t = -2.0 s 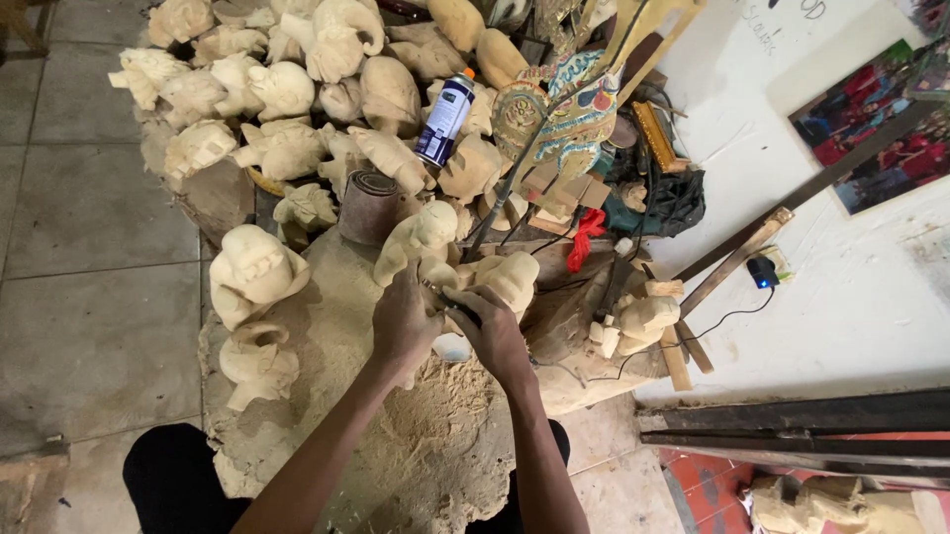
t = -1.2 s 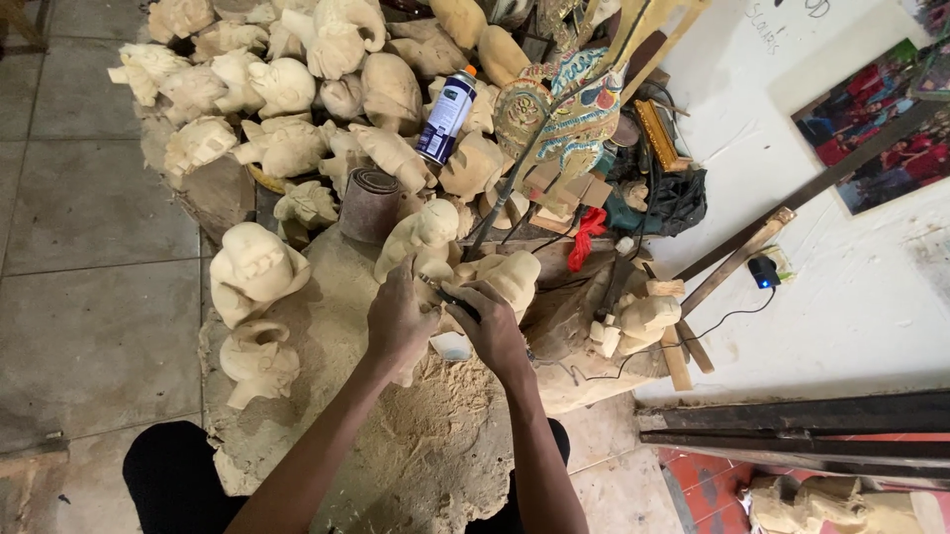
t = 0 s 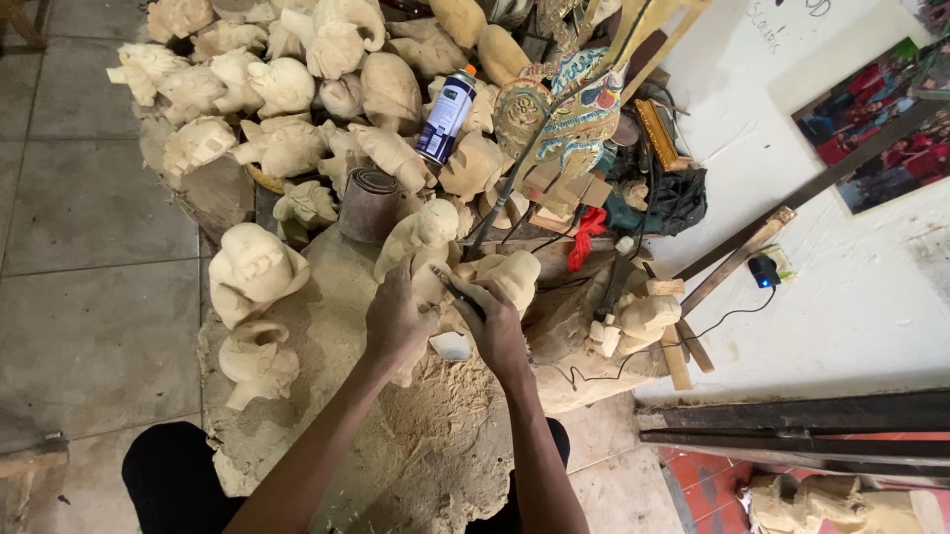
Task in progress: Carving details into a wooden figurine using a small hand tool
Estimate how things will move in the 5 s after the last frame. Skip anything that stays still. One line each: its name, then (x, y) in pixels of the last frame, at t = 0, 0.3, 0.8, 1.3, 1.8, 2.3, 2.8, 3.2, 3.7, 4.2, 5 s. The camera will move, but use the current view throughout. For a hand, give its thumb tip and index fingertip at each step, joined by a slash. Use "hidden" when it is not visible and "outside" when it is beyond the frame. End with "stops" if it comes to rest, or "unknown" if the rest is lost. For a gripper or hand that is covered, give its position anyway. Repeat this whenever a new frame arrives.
pale wooden figurine: (420, 306) (417, 306) (415, 306) (400, 308) (400, 310) (412, 311) (405, 310) (408, 310) (418, 311) stops
black corded rotary carving tool: (463, 297) (463, 299) (459, 307) (486, 296) (475, 286) (468, 283) (460, 296) (454, 297) (443, 301) (442, 301) (451, 297)
right hand: (453, 301)/(453, 283) (453, 304)/(452, 287) (442, 311)/(441, 293) (480, 292)/(473, 284) (461, 310)/(466, 283) (466, 326)/(480, 265) (456, 313)/(459, 276) (456, 315)/(456, 272) (447, 321)/(442, 283) (446, 320)/(440, 285) (458, 317)/(453, 286)

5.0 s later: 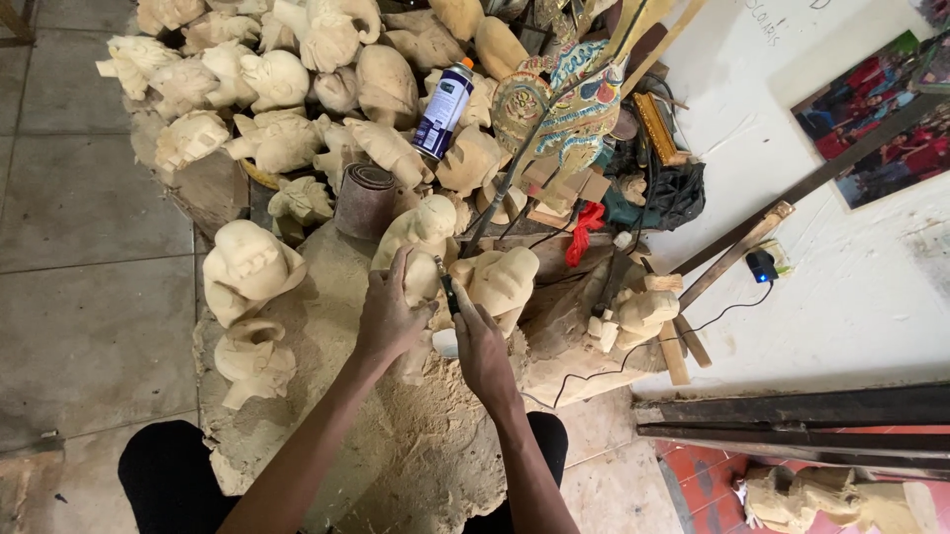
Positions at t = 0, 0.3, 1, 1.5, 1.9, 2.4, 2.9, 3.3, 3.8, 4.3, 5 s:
black corded rotary carving tool: (450, 295) (449, 296) (443, 305) (448, 308) (443, 307) (453, 317) stops
left hand: (436, 309)/(409, 245) (435, 307)/(408, 243) (431, 315)/(418, 240) (426, 309)/(413, 236) (433, 320)/(423, 249) (429, 316)/(417, 246) (423, 312)/(410, 242) stops
right hand: (456, 315)/(452, 284) (455, 317)/(453, 283) (439, 321)/(436, 298) (451, 321)/(444, 302) (449, 320)/(440, 304) (455, 332)/(451, 313) (447, 330)/(445, 308) (445, 330)/(445, 305) (443, 330)/(443, 308) (440, 334)/(440, 309) (447, 328)/(448, 306)

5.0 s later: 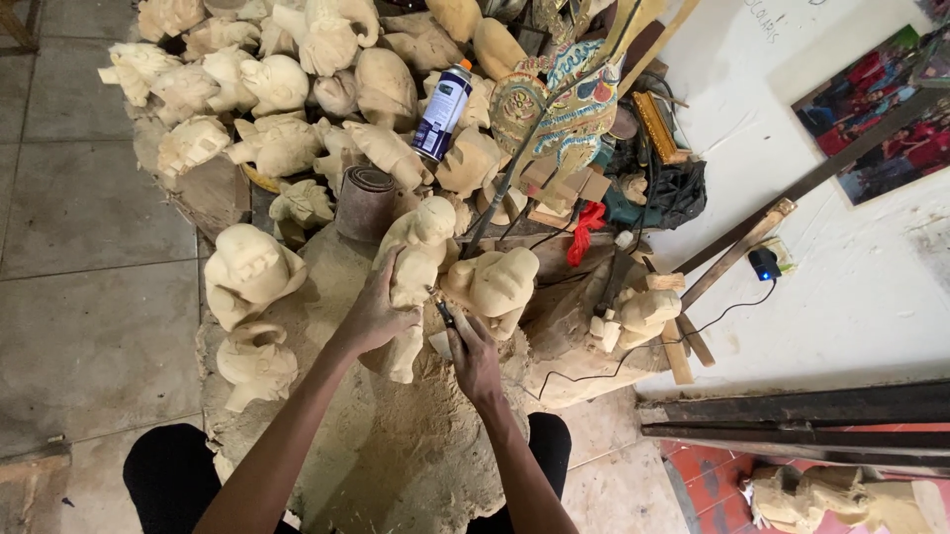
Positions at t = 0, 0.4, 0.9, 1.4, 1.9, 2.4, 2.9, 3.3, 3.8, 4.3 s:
black corded rotary carving tool: (447, 317) (450, 306) (449, 308) (440, 311) (443, 309) (442, 310) (438, 308) (451, 309) (452, 308) (457, 299)
right hand: (448, 329)/(448, 307) (454, 322)/(453, 296) (453, 322)/(451, 296) (446, 331)/(444, 306) (445, 327)/(444, 303) (443, 326)/(439, 304) (441, 326)/(438, 303) (445, 326)/(446, 300) (448, 324)/(449, 303) (459, 314)/(458, 287)

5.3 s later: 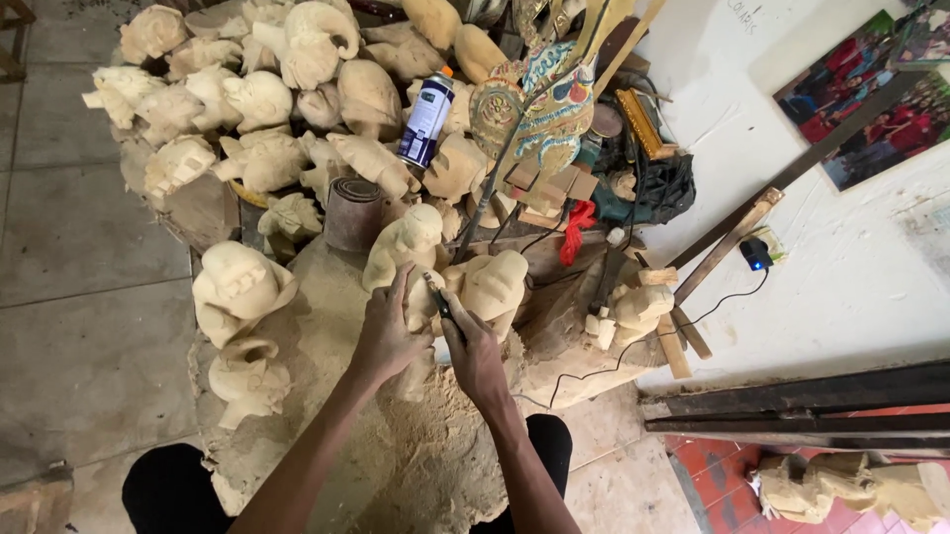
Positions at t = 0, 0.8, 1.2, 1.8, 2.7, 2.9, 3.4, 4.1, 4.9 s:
pale wooden figurine: (416, 326) (418, 326) (417, 325) (418, 325) (415, 324) (412, 324) (407, 326) (403, 326) (381, 316)
black corded rotary carving tool: (444, 306) (449, 302) (453, 305) (447, 309) (439, 319) (439, 321) (435, 324) (438, 329) (454, 330)
left hand: (429, 336)/(411, 263) (428, 335)/(409, 263) (428, 336)/(409, 262) (428, 336)/(409, 265) (428, 334)/(407, 260) (425, 333)/(406, 259) (424, 336)/(410, 260) (420, 333)/(406, 257) (399, 326)/(366, 257)
right hand: (442, 322)/(444, 292) (448, 321)/(449, 289) (453, 322)/(453, 291) (447, 324)/(449, 291) (440, 336)/(441, 309) (438, 338)/(436, 312) (438, 341)/(435, 324) (441, 342)/(441, 341) (455, 340)/(449, 310)

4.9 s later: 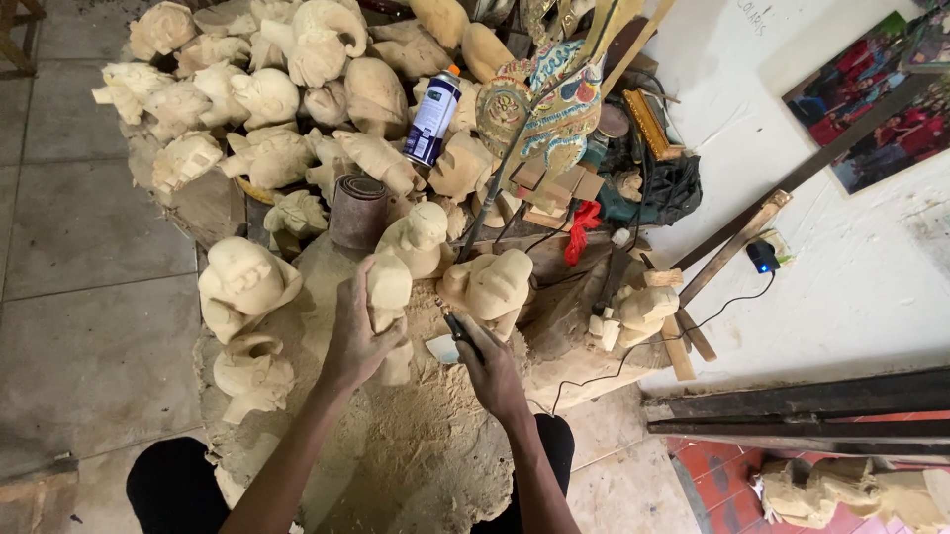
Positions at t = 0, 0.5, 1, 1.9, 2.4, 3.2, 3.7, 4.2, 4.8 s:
pale wooden figurine: (386, 314) (420, 318) (428, 320) (407, 320) stops
black corded rotary carving tool: (459, 329) (458, 326) (467, 327) (448, 328) (453, 325) (441, 315) (433, 319) stops
left hand: (404, 325)/(372, 255) (425, 344)/(426, 275) (426, 354)/(416, 273) (430, 340)/(394, 276) (429, 328)/(412, 264) (435, 335)/(401, 257) (432, 337)/(399, 257) (425, 342)/(399, 257) (422, 339)/(399, 256)
right hand: (459, 340)/(453, 310) (458, 338)/(455, 305) (467, 336)/(467, 304) (446, 334)/(445, 305) (449, 333)/(451, 305) (441, 326)/(441, 301) (432, 331)/(432, 306) stops

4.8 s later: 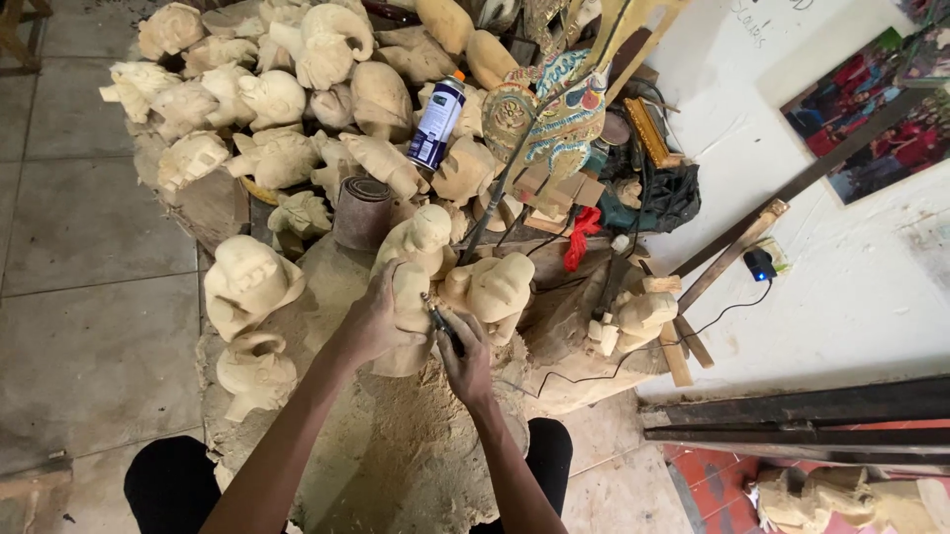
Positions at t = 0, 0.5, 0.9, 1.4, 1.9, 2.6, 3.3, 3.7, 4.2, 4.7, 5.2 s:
black corded rotary carving tool: (441, 323) (448, 314) (446, 305) (441, 307) (440, 320) (447, 313) (440, 296) (443, 289) (435, 301) (445, 314) (444, 309)
right hand: (438, 331)/(438, 309) (445, 323)/(445, 302) (444, 315)/(438, 290) (438, 320)/(428, 296) (435, 333)/(429, 312) (445, 324)/(441, 299) (439, 303)/(430, 286) (440, 295)/(434, 279) (432, 310)/(421, 290) (439, 323)/(429, 303) (440, 317)/(438, 293)

